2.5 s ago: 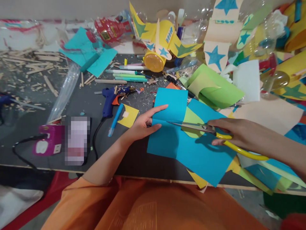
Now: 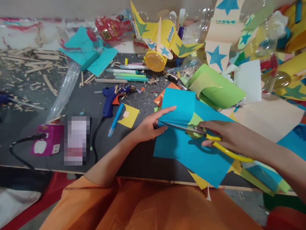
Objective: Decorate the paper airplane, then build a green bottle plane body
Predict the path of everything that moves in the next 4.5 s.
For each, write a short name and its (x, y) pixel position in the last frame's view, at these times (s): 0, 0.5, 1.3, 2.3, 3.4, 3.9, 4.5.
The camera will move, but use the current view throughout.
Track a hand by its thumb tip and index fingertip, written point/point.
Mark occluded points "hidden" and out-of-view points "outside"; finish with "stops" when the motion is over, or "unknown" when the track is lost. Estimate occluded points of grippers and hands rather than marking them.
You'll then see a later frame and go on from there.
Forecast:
scissors with red and yellow handles: (205, 132) (215, 127) (217, 130) (220, 121) stops
blue paper piece: (178, 106) (166, 98) (161, 97) (180, 138) (175, 122) (175, 123) (173, 121)
blue paper piece: (169, 142) (162, 133) (162, 105) stops
left hand: (170, 127)/(176, 108) (162, 119)/(165, 100) (157, 108)/(161, 99) (174, 143)/(169, 139) (173, 114)/(171, 110) (159, 101)/(152, 118) (167, 112)/(169, 111)
right hand: (199, 142)/(194, 128) (211, 135)/(207, 124) (220, 138)/(216, 125) (182, 143)/(179, 131) (177, 112)/(179, 110) (182, 113)/(181, 112) (181, 113)/(176, 113)

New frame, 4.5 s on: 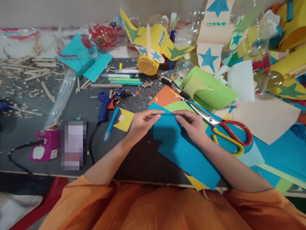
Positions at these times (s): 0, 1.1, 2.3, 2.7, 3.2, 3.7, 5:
left hand: (161, 116)/(163, 115) (162, 117)/(165, 116) (165, 120)/(166, 120) (162, 120)/(164, 118) (166, 121)/(166, 121) stops
right hand: (175, 116)/(170, 116) (175, 120)/(169, 118) (170, 121)/(169, 120) (171, 120)/(170, 118) (170, 123)/(168, 120) (171, 122)/(169, 121) (169, 123)/(169, 123)

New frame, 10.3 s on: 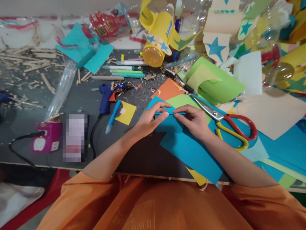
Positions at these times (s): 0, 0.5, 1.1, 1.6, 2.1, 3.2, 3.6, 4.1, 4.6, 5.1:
blue paper piece: (169, 120) (169, 122) (170, 120) (168, 119) (165, 117) (163, 120) (163, 120) (165, 116) (171, 116) (170, 115)
left hand: (168, 113)/(170, 108) (169, 114)/(170, 115) (169, 113)/(169, 115) (167, 113)/(169, 112) (169, 113)/(164, 112) (166, 114)/(169, 106) (166, 114)/(167, 104) (161, 104)/(161, 107) (167, 109)/(169, 108) (168, 110)/(170, 109)
right hand: (172, 114)/(171, 115) (174, 116)/(172, 115) (173, 114)/(173, 115) (171, 114)/(173, 115) (172, 115)/(168, 115) (162, 124)/(168, 124) (163, 124)/(169, 125) (169, 117)/(171, 114) (175, 109)/(176, 109) (175, 110)/(175, 109)

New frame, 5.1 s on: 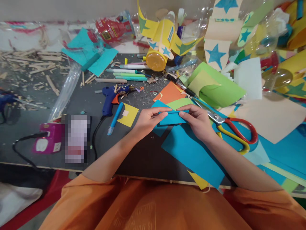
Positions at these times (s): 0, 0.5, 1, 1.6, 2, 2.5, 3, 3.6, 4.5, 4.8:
blue paper piece: (172, 118) (172, 119) (168, 118) (167, 120) (175, 117) (177, 114) (187, 104) stops
dark blue hot glue gun: (112, 93) (112, 93) (112, 93) (112, 93) (112, 93) (113, 92) (123, 89) (141, 103) (144, 106) (144, 107)
left hand: (170, 113)/(172, 112) (170, 115)/(172, 114) (168, 116)/(171, 117) (172, 118)/(164, 120) (155, 101)/(155, 101) (117, 102)/(110, 103) (134, 101)/(123, 90) (143, 112)/(138, 109) stops
right hand: (177, 113)/(178, 112) (177, 114)/(177, 114) (175, 118)/(172, 116) (168, 124)/(169, 123) (174, 118)/(178, 119) (178, 116)/(180, 117) (189, 104)/(190, 107) stops

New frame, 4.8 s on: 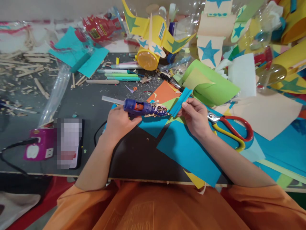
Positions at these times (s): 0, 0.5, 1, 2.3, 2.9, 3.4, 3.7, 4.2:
blue paper piece: (180, 103) (179, 105) (174, 108) (169, 116) (169, 115) (170, 114) (172, 111) (172, 110)
dark blue hot glue gun: (138, 108) (138, 107) (136, 106) (128, 100) (97, 98) stops
blue marker pen: (106, 122) (106, 122) (106, 122) (106, 122) (106, 122) (112, 115) (112, 118) (111, 124)
left hand: (136, 115)/(131, 113) (135, 114)/(132, 112) (134, 114)/(132, 113) (129, 107)/(126, 104) (105, 104)/(96, 112) (116, 119)/(110, 121) (124, 110)/(125, 108) (166, 114)/(172, 113)
right hand: (182, 103)/(183, 105) (180, 105)/(181, 107) (176, 110)/(178, 112) (168, 119)/(173, 119) (169, 117)/(173, 117) (170, 116)/(174, 116) (173, 112)/(177, 113) (173, 111)/(176, 111)

